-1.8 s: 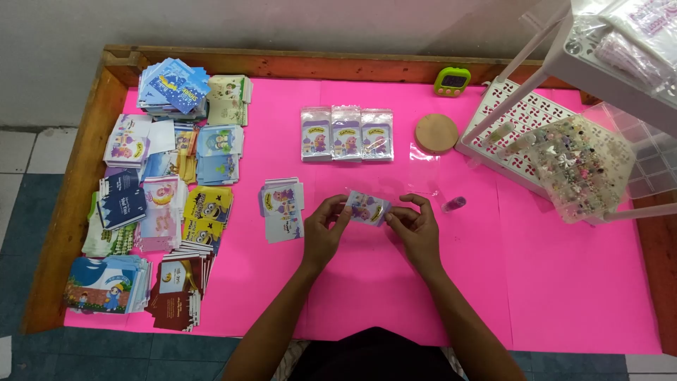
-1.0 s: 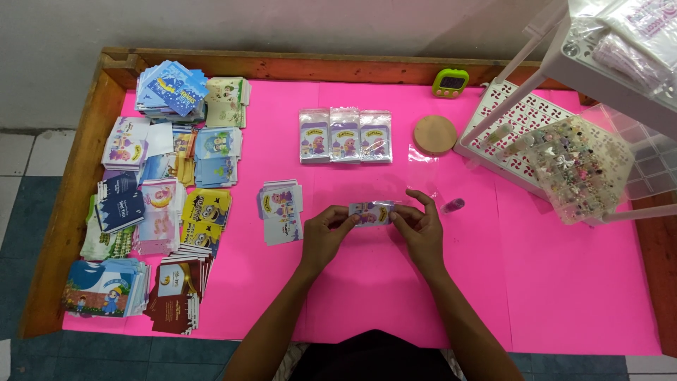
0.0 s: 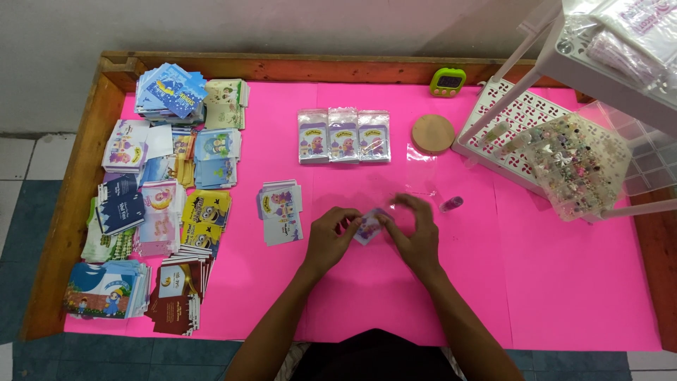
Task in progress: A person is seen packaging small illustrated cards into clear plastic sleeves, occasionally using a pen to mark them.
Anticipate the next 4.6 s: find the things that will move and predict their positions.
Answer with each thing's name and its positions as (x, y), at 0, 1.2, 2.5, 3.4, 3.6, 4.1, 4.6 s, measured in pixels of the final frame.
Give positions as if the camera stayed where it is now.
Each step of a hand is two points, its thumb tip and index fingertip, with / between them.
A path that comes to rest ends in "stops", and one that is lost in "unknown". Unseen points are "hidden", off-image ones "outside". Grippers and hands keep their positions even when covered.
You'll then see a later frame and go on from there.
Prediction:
purple illustrated card in clear sleeve: (369, 226) (362, 238) (389, 228) (371, 207) (362, 198) (364, 200) (369, 203)
left hand: (359, 219)/(360, 215) (361, 215)/(360, 214) (375, 238)/(373, 227) (362, 221)/(359, 213) (353, 214)/(349, 207) (356, 214)/(350, 205) (361, 217)/(356, 208)
right hand: (380, 218)/(397, 197) (366, 230)/(368, 225) (375, 230)/(381, 213) (385, 215)/(384, 213) (372, 226)/(377, 218) (375, 228)/(381, 203) (375, 229)/(384, 206)

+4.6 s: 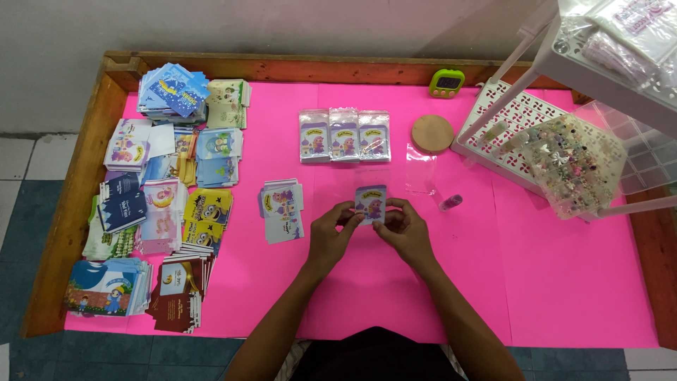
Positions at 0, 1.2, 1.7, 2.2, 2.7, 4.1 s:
purple illustrated card in clear sleeve: (370, 201) (370, 138) stops
illustrated card with white back and flaps: (281, 214) (281, 214) (281, 214) (281, 214) (278, 201) (357, 229)
left hand: (362, 215)/(357, 206) (354, 217)/(350, 202) (354, 218)/(351, 203) (346, 210)/(343, 200) (310, 200)/(276, 191) (358, 220)/(358, 213)
right hand: (376, 227)/(385, 204) (381, 155)/(388, 147) (369, 154)/(371, 140) (378, 155)/(378, 137) (374, 220)/(374, 207) (397, 208)/(386, 203)

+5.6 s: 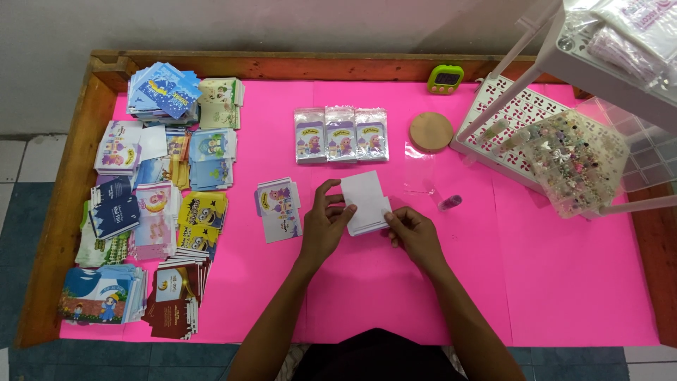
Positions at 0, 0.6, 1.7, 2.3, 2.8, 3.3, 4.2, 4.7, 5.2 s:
purple glue stick: (451, 202) (451, 202) (445, 204) (383, 230) (378, 234) (383, 232) (393, 207) (389, 201) (388, 229)
left hand: (352, 206)/(338, 181) (361, 220)/(364, 204) (368, 232)/(353, 198) stops
right hand: (387, 216)/(387, 223) (373, 232)/(370, 220) (426, 202)/(443, 200) (374, 231)/(379, 222) (371, 235)/(376, 226) (373, 233)/(378, 225) (385, 209)/(392, 200) (380, 202)/(389, 194) (381, 233)/(384, 222)

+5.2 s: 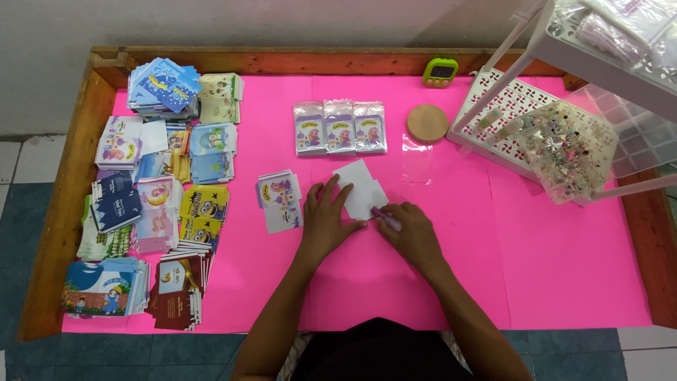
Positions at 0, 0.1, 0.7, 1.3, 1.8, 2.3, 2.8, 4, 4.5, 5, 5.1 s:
illustrated card with white back and flaps: (361, 190) (360, 192) (362, 191) (361, 190) (361, 191) (360, 191) (359, 191) (360, 190) (361, 191) (369, 204) (369, 205)
purple glue stick: (386, 218) (382, 222) (397, 211) (397, 212) (397, 198) (390, 190) (388, 214) (391, 191) (390, 183) (461, 174) (461, 173)
left hand: (365, 222)/(350, 186) (366, 222)/(351, 185) (367, 222)/(352, 186) (367, 223)/(351, 186) (367, 223)/(351, 186) (365, 225)/(350, 186) (365, 228)/(350, 187) (366, 229)/(351, 187) (366, 228)/(352, 187) (367, 243)/(361, 197) (367, 243)/(360, 197)
right hand: (379, 222)/(382, 212) (374, 224)/(379, 214) (390, 214)/(394, 205) (390, 213)/(394, 205) (389, 202)/(396, 192) (383, 194)/(389, 184) (381, 219)/(383, 209) (385, 196)/(389, 186) (387, 189)/(393, 180) (446, 175)/(464, 170) (446, 175)/(464, 169)

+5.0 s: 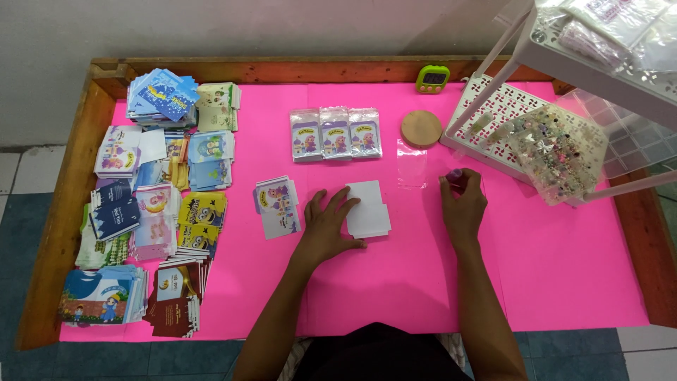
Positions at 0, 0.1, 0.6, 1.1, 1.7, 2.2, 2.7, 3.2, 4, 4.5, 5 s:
illustrated card with white back and flaps: (366, 208) (366, 209) (364, 207) (362, 207) (363, 209) (362, 208) (362, 208) (365, 217) (365, 225) stops
left hand: (365, 247)/(358, 201) (365, 246)/(357, 201) (357, 230)/(355, 202) (351, 234)/(354, 203) (349, 236)/(353, 202) (349, 236)/(352, 201) (347, 235)/(350, 202) (368, 230)/(366, 219) (375, 224)/(371, 209) stops
right hand: (441, 178)/(458, 173) (440, 178)/(458, 172) (420, 205)/(427, 198) (366, 234)/(373, 238) (383, 234)/(393, 238) (368, 231)/(378, 235) (389, 228)/(397, 232) (384, 224)/(391, 204) (389, 212)/(388, 208) (374, 205)/(384, 214) (394, 207)/(401, 214)

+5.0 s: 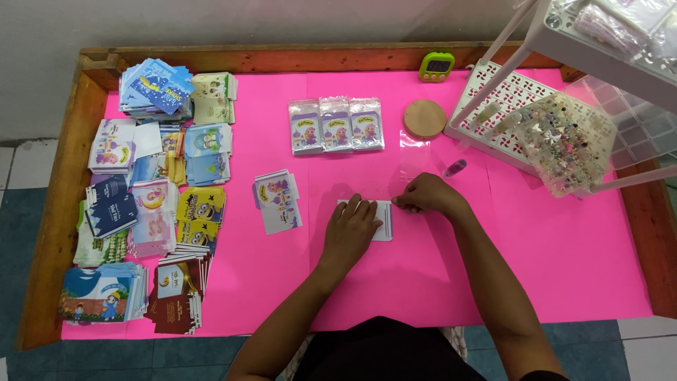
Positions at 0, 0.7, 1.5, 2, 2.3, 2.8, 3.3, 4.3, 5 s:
illustrated card with white back and flaps: (371, 220) (372, 220) (378, 221) (372, 237) (374, 240) (378, 245) (377, 251) (384, 242) (373, 207)
left hand: (381, 220)/(374, 204) (385, 221)/(377, 202) (384, 220)/(374, 202) (369, 210)/(368, 212) (371, 212)/(371, 215) (372, 216)/(373, 217) (373, 218)/(373, 220) (376, 221)/(374, 218) (356, 195)/(353, 196)
right hand: (398, 202)/(405, 209) (395, 201)/(403, 208) (391, 210)/(393, 201) (377, 209)/(378, 196) (381, 207)/(384, 198) (381, 212)/(384, 204) (379, 217)/(384, 208) (386, 212)/(394, 204) (383, 213)/(380, 206)

